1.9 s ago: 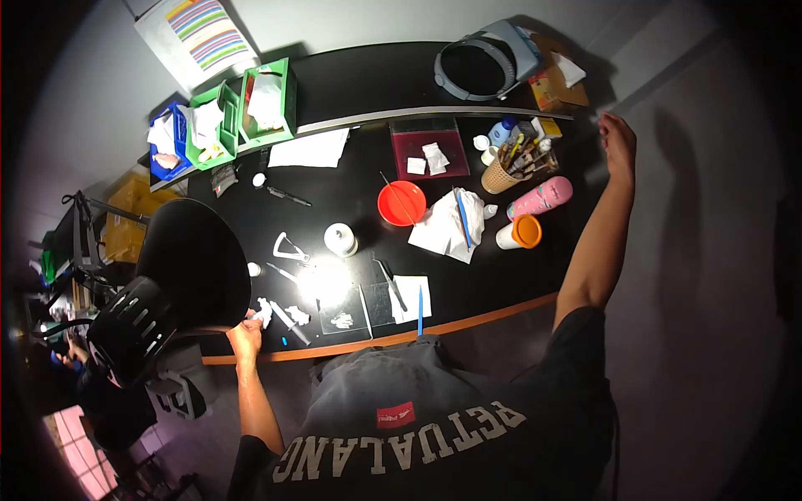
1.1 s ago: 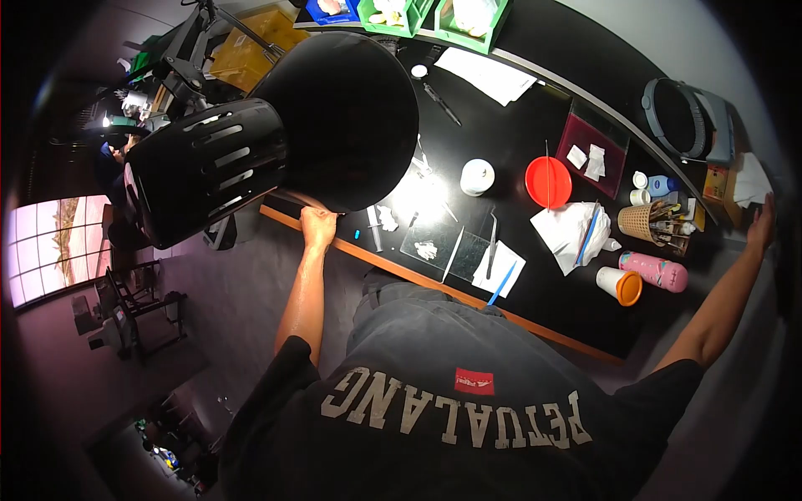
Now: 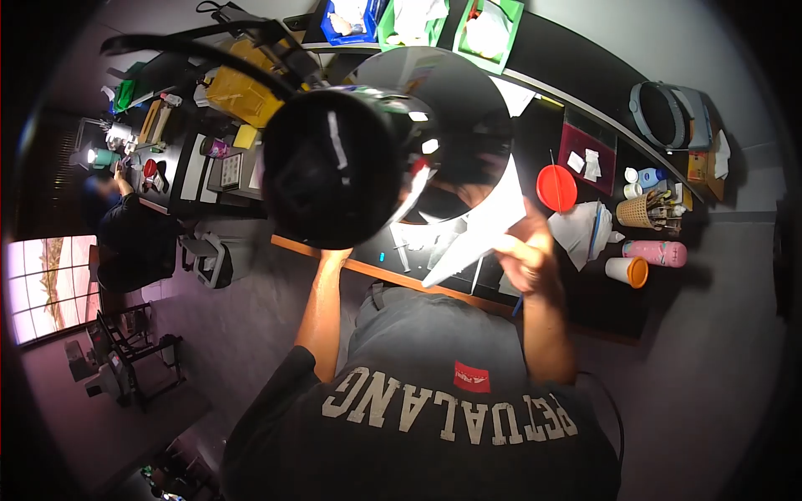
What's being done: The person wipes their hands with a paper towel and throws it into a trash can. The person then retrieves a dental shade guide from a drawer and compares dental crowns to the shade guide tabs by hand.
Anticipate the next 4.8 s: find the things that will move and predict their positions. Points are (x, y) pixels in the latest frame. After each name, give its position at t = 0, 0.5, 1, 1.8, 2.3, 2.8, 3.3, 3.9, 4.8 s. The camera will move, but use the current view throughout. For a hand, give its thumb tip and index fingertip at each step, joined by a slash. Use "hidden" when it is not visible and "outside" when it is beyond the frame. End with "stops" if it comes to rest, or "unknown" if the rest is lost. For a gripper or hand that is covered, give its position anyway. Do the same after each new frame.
white paper towel sheet: (482, 228) (391, 230) (369, 256) (382, 268) hidden hidden hidden (402, 249) (408, 245)
left hand: (356, 219)/(354, 219) (356, 225)/(350, 218) (352, 223)/(357, 215) (390, 219)/(388, 218) (387, 228)/(384, 230) (387, 229)/(386, 230) (387, 231)/(388, 230) (405, 221)/(409, 219) (396, 224)/(398, 211)
right hand: (496, 239)/(499, 199) (405, 207)/(393, 206) (374, 249)/(367, 243) (417, 222)/(410, 217) (413, 224)/(414, 220) (425, 222)/(424, 220) (433, 225)/(432, 223) (426, 226)/(427, 223) (424, 225)/(421, 214)

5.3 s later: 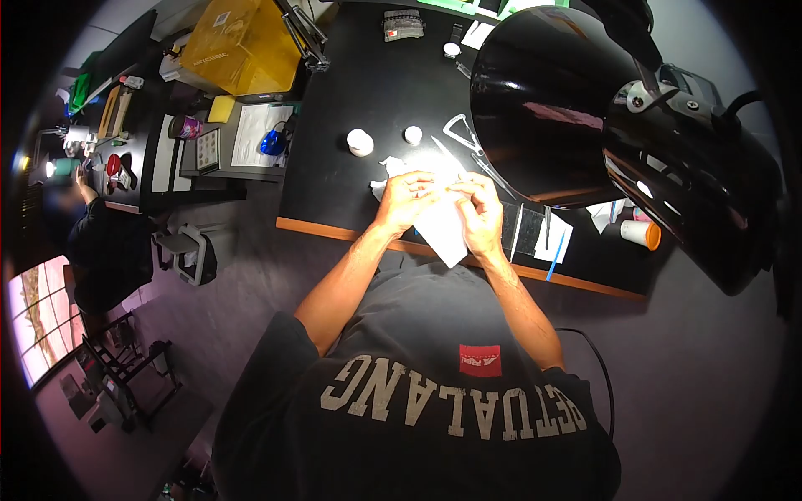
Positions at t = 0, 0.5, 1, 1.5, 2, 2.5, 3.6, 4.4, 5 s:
white paper towel sheet: (441, 228) (443, 227) (442, 227) (445, 231) (423, 245) (417, 251) (424, 262) (409, 291) (408, 310)
left hand: (440, 195)/(438, 180) (439, 195)/(440, 182) (439, 195)/(438, 180) (433, 208)/(436, 197) (407, 237)/(412, 228) (408, 229)/(409, 221) (450, 260)/(448, 254) (463, 259)/(459, 257) (431, 206)/(439, 212)
right hand: (457, 197)/(452, 186) (448, 199)/(449, 184) (444, 202)/(449, 187) (457, 202)/(458, 195) (453, 185)/(455, 178) (417, 247)/(410, 220) (430, 267)/(422, 265) (418, 291)/(409, 290) (422, 310)/(411, 311)

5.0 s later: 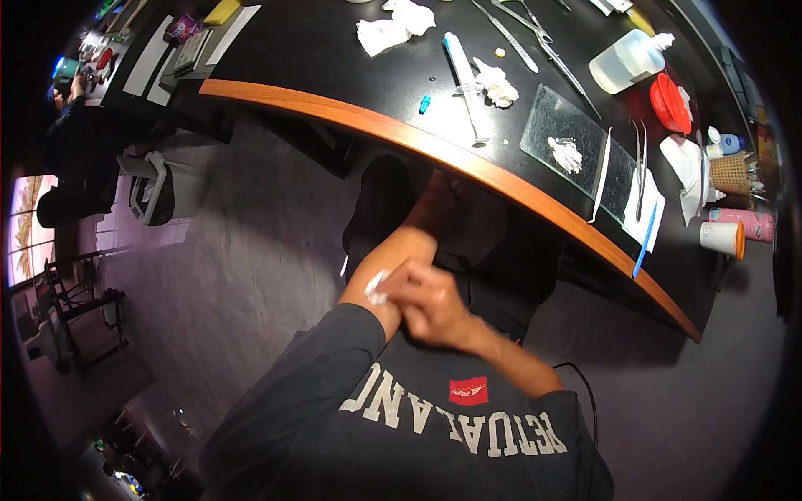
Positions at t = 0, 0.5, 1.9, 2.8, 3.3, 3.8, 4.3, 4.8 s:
white paper towel sheet: (376, 288) (462, 205) hidden hidden hidden hidden hidden hidden
larger crumpled white tissue: (393, 26) (393, 26) (393, 26) (393, 26) (393, 26) (393, 26) (408, 18) (400, 18)
smaller crumpled white tissue: (495, 83) (495, 83) (495, 83) (495, 83) (495, 83) (495, 83) (503, 64) (456, 51)
left hand: (447, 158)/(457, 168) (462, 201)/(474, 199) (513, 266)/(510, 261) (433, 187)/(437, 187) (443, 251)/(447, 235) (384, 110)/(392, 107) (397, 17)/outside (387, 8)/outside
right hand: (403, 295)/(380, 290) (470, 198)/(469, 191) (434, 215)/(436, 212) (443, 187)/(436, 187) (467, 236)/(457, 217) (527, 92)/(527, 65) (518, 74)/(512, 56) (466, 52)/(457, 26)

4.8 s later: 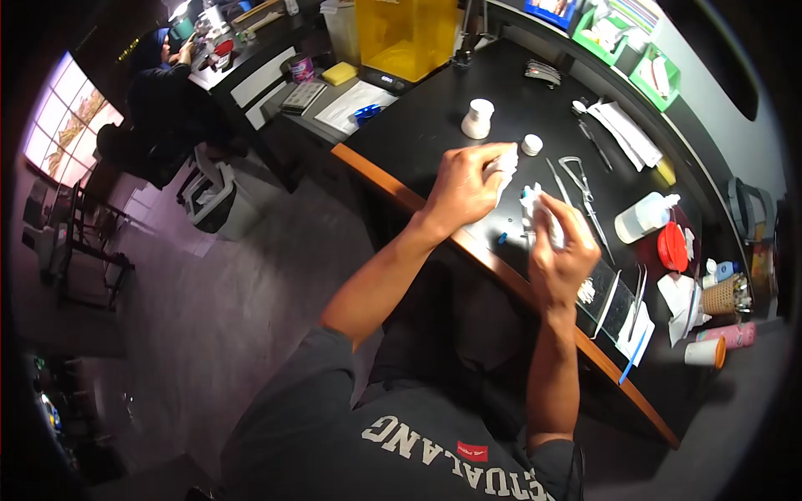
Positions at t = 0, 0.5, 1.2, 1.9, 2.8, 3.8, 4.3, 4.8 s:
larger crumpled white tissue: (504, 169) (504, 163) (509, 214) (463, 168) (472, 160) (211, 207) hidden hidden
small ivory dental crown: (555, 207) (555, 207) (555, 207) (559, 203) (602, 231) hidden hidden (590, 221)
left hand: (505, 167)/(514, 149) (524, 182)/(529, 168) (517, 221)/(514, 202) (471, 177)/(466, 160) (480, 172)/(480, 158) (197, 204)/(204, 203) (248, 220)/(258, 221) (391, 192)/(395, 183)
right hand: (544, 215)/(544, 198) (533, 195)/(527, 163) (530, 250)/(538, 237) (565, 214)/(565, 202) (606, 238)/(604, 232) (607, 220)/(607, 209) (597, 214)/(592, 200) (588, 221)/(587, 211)

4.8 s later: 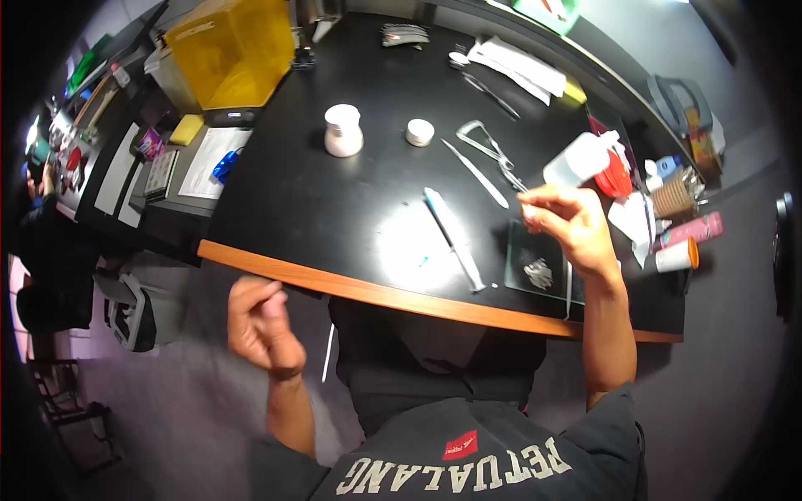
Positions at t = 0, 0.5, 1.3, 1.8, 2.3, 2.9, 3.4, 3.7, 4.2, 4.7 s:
small ivory dental crown: (525, 207) (559, 181) (548, 175) stops
left hand: (277, 298)/(275, 286) (542, 195)/(545, 173) (543, 184)/(540, 173) (543, 183)/(541, 171) (543, 184)/(542, 171) (536, 186)/(542, 174) (539, 181)/(542, 169) stops
right hand: (525, 213)/(518, 198) (557, 189)/(558, 175) (551, 183)/(548, 173) stops

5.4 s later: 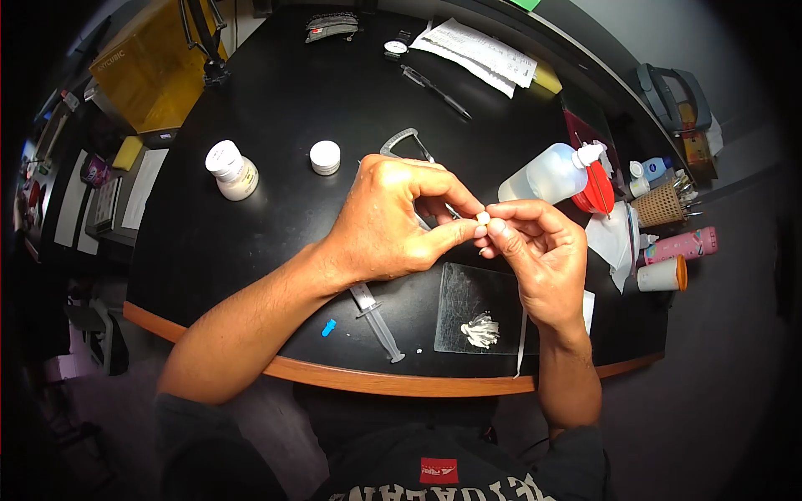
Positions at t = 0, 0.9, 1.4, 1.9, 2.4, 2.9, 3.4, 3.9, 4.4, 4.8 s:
small ivory dental crown: (482, 218) (481, 225) (481, 227) (482, 226) (482, 227) (483, 225) (482, 224) (481, 228) (470, 249) (454, 273)
left hand: (478, 228)/(479, 211) (477, 233)/(476, 218) (476, 237)/(473, 221) (477, 236)/(474, 220) (474, 233)/(482, 216) (471, 230)/(492, 188) (469, 229)/(499, 166) (468, 228)/(501, 168) (444, 202)/(479, 161) (361, 148)/(365, 81)
right hand: (493, 224)/(488, 210) (493, 226)/(482, 214) (492, 229)/(481, 216) (494, 228)/(483, 216) (490, 231)/(486, 217) (488, 231)/(487, 218) (484, 234)/(485, 220) (492, 229)/(482, 218) (473, 256)/(470, 245) (465, 276)/(464, 267)

